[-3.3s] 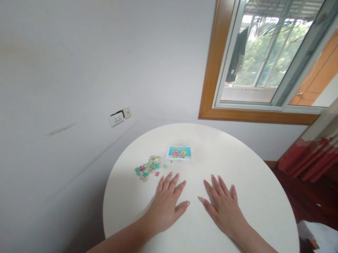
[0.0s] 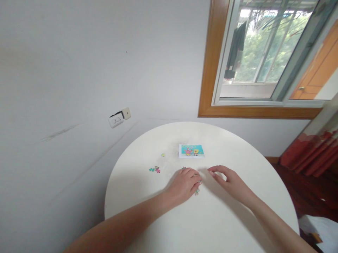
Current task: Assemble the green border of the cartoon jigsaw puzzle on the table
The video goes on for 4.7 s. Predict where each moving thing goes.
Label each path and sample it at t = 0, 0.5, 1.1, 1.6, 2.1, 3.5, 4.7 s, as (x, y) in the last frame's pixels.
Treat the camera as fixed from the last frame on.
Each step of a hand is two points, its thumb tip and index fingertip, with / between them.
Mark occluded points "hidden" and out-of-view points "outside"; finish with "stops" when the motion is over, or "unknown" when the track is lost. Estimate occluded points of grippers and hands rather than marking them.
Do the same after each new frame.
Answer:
pile of jigsaw pieces: (195, 186) (188, 181) stops
left hand: (201, 184)/(204, 182) (193, 173)/(198, 173) (177, 168)/(179, 160) (185, 160)/(189, 160) (188, 167)/(191, 167) (183, 176)/(185, 175) (183, 175)/(186, 174)
right hand: (213, 173)/(208, 171) (209, 167)/(205, 168) (208, 169)/(203, 169) (208, 171)/(202, 171) (203, 177)/(196, 172) (200, 191)/(200, 186) (204, 188)/(205, 189)

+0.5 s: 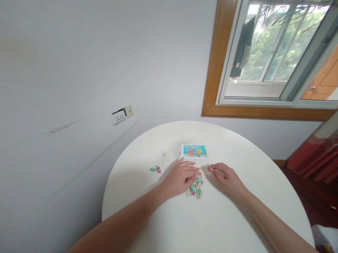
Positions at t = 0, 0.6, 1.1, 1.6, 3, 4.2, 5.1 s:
green jigsaw piece: hidden hidden hidden hidden hidden (207, 191) (225, 164)
left hand: (196, 176)/(202, 175) (179, 169)/(181, 161) (187, 161)/(192, 161) (190, 169)/(194, 169) (185, 178)/(187, 177) stops
right hand: (213, 170)/(209, 170) (212, 172)/(207, 171) (212, 174)/(205, 173) (206, 180)/(199, 175) (203, 196)/(203, 190) (208, 193)/(208, 193) (229, 165)/(226, 165)

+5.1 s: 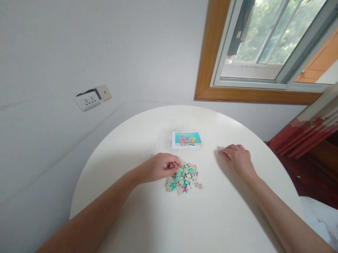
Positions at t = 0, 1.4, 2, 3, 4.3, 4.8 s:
green jigsaw piece: hidden (193, 168) (211, 153) (225, 157) stops
left hand: (178, 171)/(181, 169) (192, 176)/(194, 164) (186, 169)/(188, 161) (187, 166)/(188, 159) (181, 169)/(184, 164) (183, 174)/(183, 168)
right hand: (224, 152)/(221, 153) (197, 167)/(194, 168) (215, 152)/(213, 155) (202, 166)/(195, 163) (203, 162)/(204, 165) (204, 164)/(197, 162)

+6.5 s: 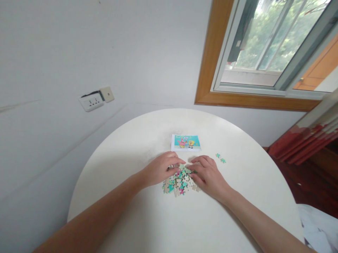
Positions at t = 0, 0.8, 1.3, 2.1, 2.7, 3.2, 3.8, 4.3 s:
green jigsaw piece: hidden hidden (191, 168) (227, 155) (225, 156) stops
left hand: (180, 169)/(186, 165) (180, 165)/(188, 164) (185, 170)/(191, 156) (177, 164)/(184, 159) (170, 166)/(174, 166) (166, 189)/(175, 179) (167, 182)/(177, 178) (169, 177)/(175, 175)
right hand: (191, 175)/(187, 169) (200, 166)/(196, 165) (196, 167)/(192, 169) (229, 152)/(228, 155) (210, 161)/(206, 161) (197, 183)/(189, 180) (195, 181)/(192, 182) (196, 177)/(191, 175)

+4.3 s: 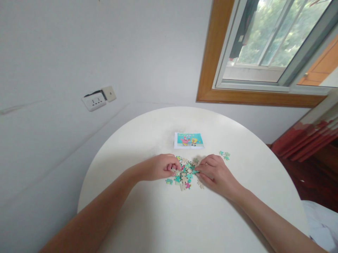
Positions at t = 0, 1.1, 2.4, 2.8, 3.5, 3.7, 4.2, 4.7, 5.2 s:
green jigsaw piece: (194, 171) (214, 153) (224, 151) stops
left hand: (173, 174)/(179, 172) (178, 178)/(181, 172) (180, 174)/(181, 171) stops
right hand: (200, 174)/(194, 171) (217, 151)/(216, 153) (185, 190)/(179, 187) (180, 194)/(178, 183) (184, 187)/(182, 182) (185, 186)/(185, 182) (184, 188)/(188, 185) (189, 186)/(188, 181) (189, 184)/(189, 181)

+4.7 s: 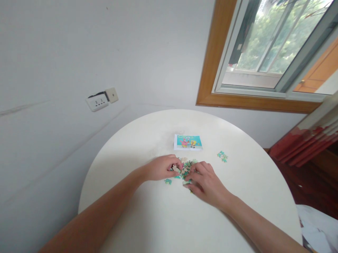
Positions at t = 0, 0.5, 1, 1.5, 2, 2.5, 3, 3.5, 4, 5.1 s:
green jigsaw piece: (186, 183) (185, 183) (195, 167) (217, 149) (217, 150) stops
green jigsaw piece: (168, 181) (168, 181) (168, 181) (168, 181) (168, 181) (168, 181) (168, 181) (176, 182) (179, 180) (218, 153)
left hand: (179, 174)/(181, 170) (178, 176)/(181, 171) (179, 182)/(182, 175) (179, 180)/(181, 174) (179, 179)/(181, 174) (177, 169)/(178, 166) (164, 181)/(168, 174) (173, 185)/(176, 181) (172, 177)/(175, 174) (177, 166)/(176, 167)
right hand: (187, 187)/(186, 182) (187, 185)/(187, 182) (198, 167)/(198, 167) (221, 149)/(217, 149) (221, 151)/(217, 150) (209, 159)/(203, 154) (203, 168)/(193, 163) (186, 186)/(180, 183) (185, 184)/(181, 181) (219, 153)/(220, 154)

